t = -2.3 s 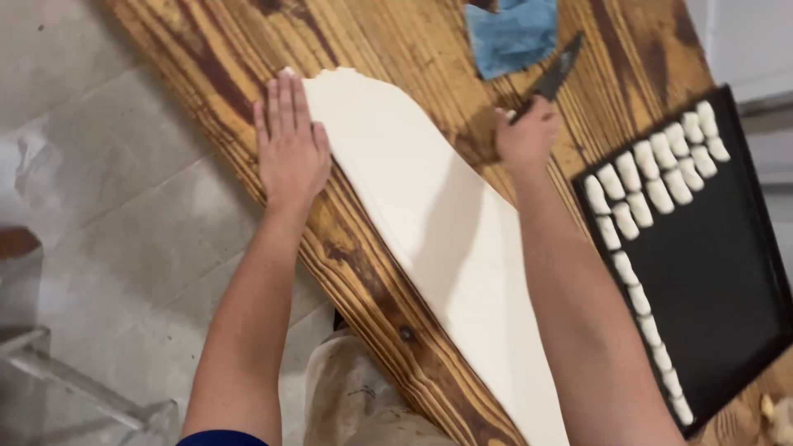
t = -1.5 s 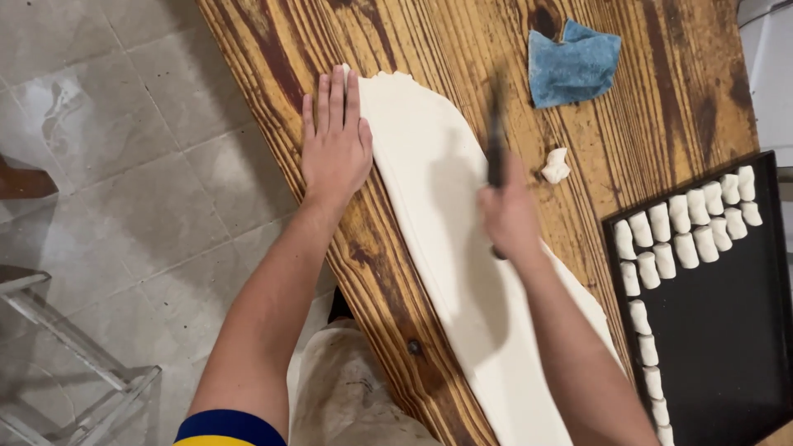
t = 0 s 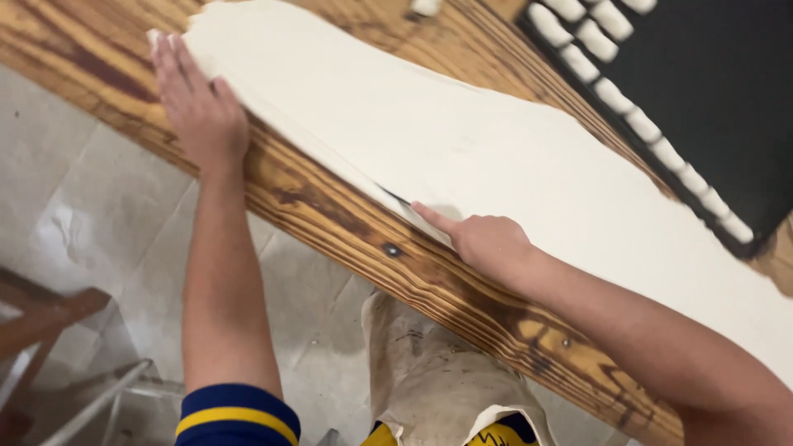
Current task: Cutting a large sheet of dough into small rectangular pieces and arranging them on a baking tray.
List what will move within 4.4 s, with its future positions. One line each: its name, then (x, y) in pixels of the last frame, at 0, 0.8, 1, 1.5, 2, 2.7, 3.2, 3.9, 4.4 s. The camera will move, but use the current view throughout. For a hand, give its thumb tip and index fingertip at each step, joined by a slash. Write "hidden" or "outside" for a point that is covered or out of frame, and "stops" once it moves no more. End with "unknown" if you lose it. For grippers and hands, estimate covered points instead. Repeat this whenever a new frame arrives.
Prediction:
black kitchen knife: (411, 206) (649, 369) (694, 399) outside outside outside outside outside outside
left hand: (212, 80)/(174, 40) (562, 324)/(563, 298) (615, 372)/(622, 343) outside outside outside outside outside outside
right hand: (483, 235)/(415, 201) (690, 397)/(653, 369) (734, 427)/(698, 400) outside outside outside outside outside outside

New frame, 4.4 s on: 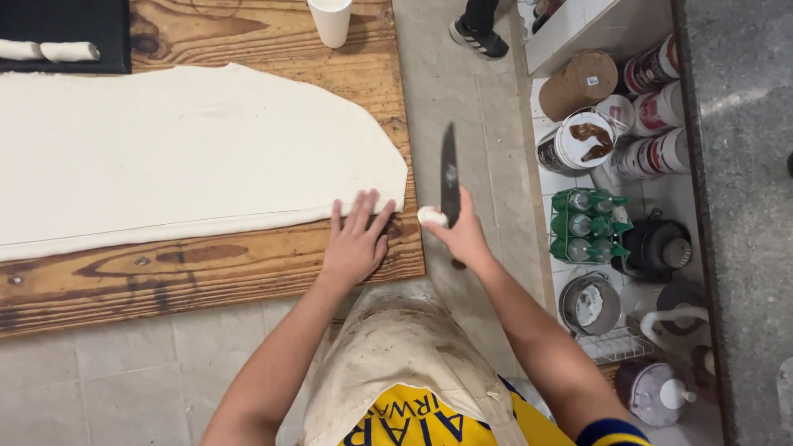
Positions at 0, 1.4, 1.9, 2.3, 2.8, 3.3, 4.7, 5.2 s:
black kitchen knife: (450, 186) (297, 304) (165, 403) (169, 367) outside outside outside outside
stubby dough scrap: (431, 217) (311, 414) outside outside outside outside outside hidden
right hand: (423, 225)/(452, 187) (314, 357)/(294, 300) outside/(183, 388) (180, 416)/(182, 374) outside outside outside outside

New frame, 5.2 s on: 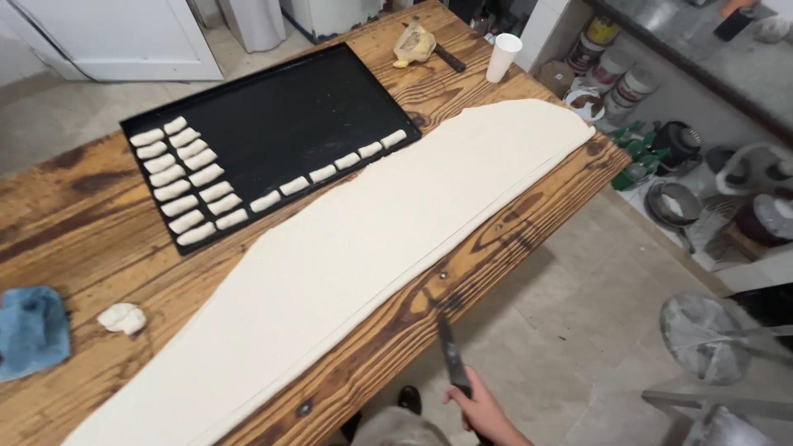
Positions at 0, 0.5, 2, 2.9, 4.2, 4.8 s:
black kitchen knife: (454, 359) (398, 414) outside outside outside (247, 436)
right hand: (451, 388)/(453, 367) (389, 433)/(388, 412) outside outside outside outside/(253, 433)

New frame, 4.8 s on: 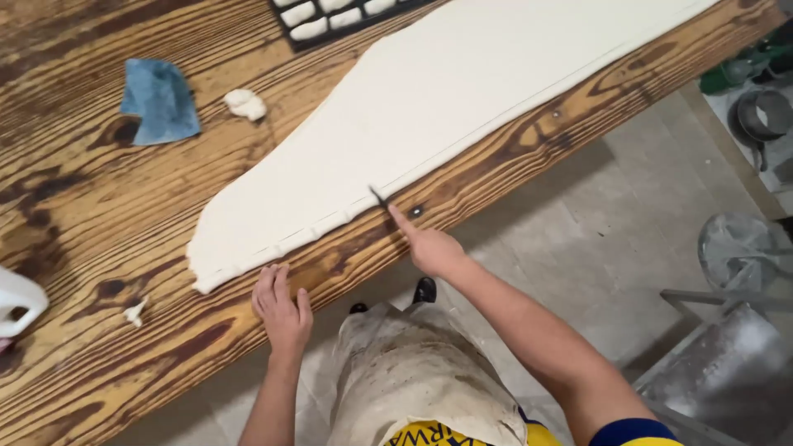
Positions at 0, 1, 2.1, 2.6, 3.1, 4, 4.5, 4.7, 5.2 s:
black kitchen knife: (389, 209) (520, 127) (660, 177) (656, 181) (648, 172) (529, 120) (563, 110) (579, 92) (610, 77)
left hand: (302, 290)/(287, 267) (317, 259)/(299, 247) unknown
right hand: (412, 247)/(392, 209) (533, 159)/(523, 117) (671, 193)/(653, 166) (665, 197)/(650, 172) (659, 191)/(644, 165) (558, 158)/(532, 126) (591, 135)/(564, 111) (602, 129)/(583, 95) (637, 103)/(613, 76)

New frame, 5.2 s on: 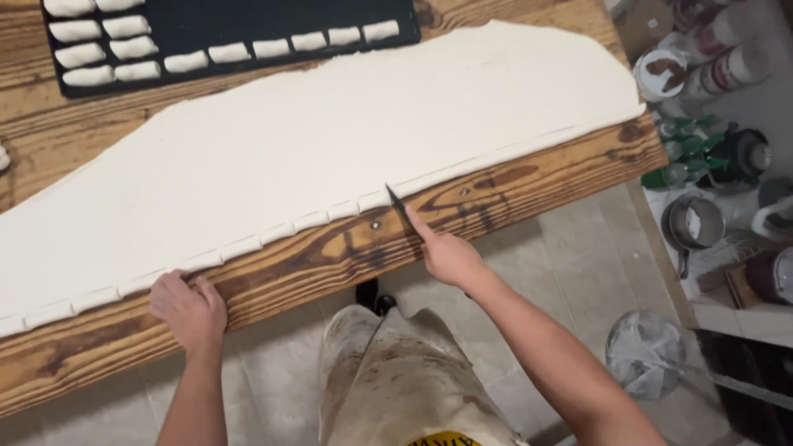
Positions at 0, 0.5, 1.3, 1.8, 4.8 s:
black kitchen knife: (404, 213) (466, 188) (568, 144) (593, 148) (623, 133)
left hand: (199, 282)/(183, 277) (202, 277)/(195, 275) (403, 222)/(396, 216) (403, 219)/(393, 214) unknown
right hand: (425, 251)/(410, 211) (487, 228)/(473, 182) (592, 184)/(577, 140) (623, 174)/(609, 137) (618, 135)/(631, 153)

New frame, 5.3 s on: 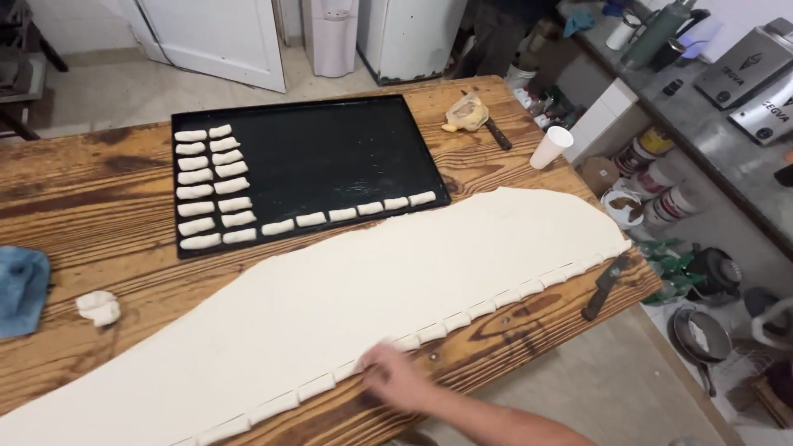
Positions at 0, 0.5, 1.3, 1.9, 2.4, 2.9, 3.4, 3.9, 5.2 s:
small rolled dough piece: outside outside outside outside outside outside hidden hidden (157, 442)
right hand: (371, 382)/(368, 362) outside outside outside outside outside outside outside (143, 445)/(141, 438)

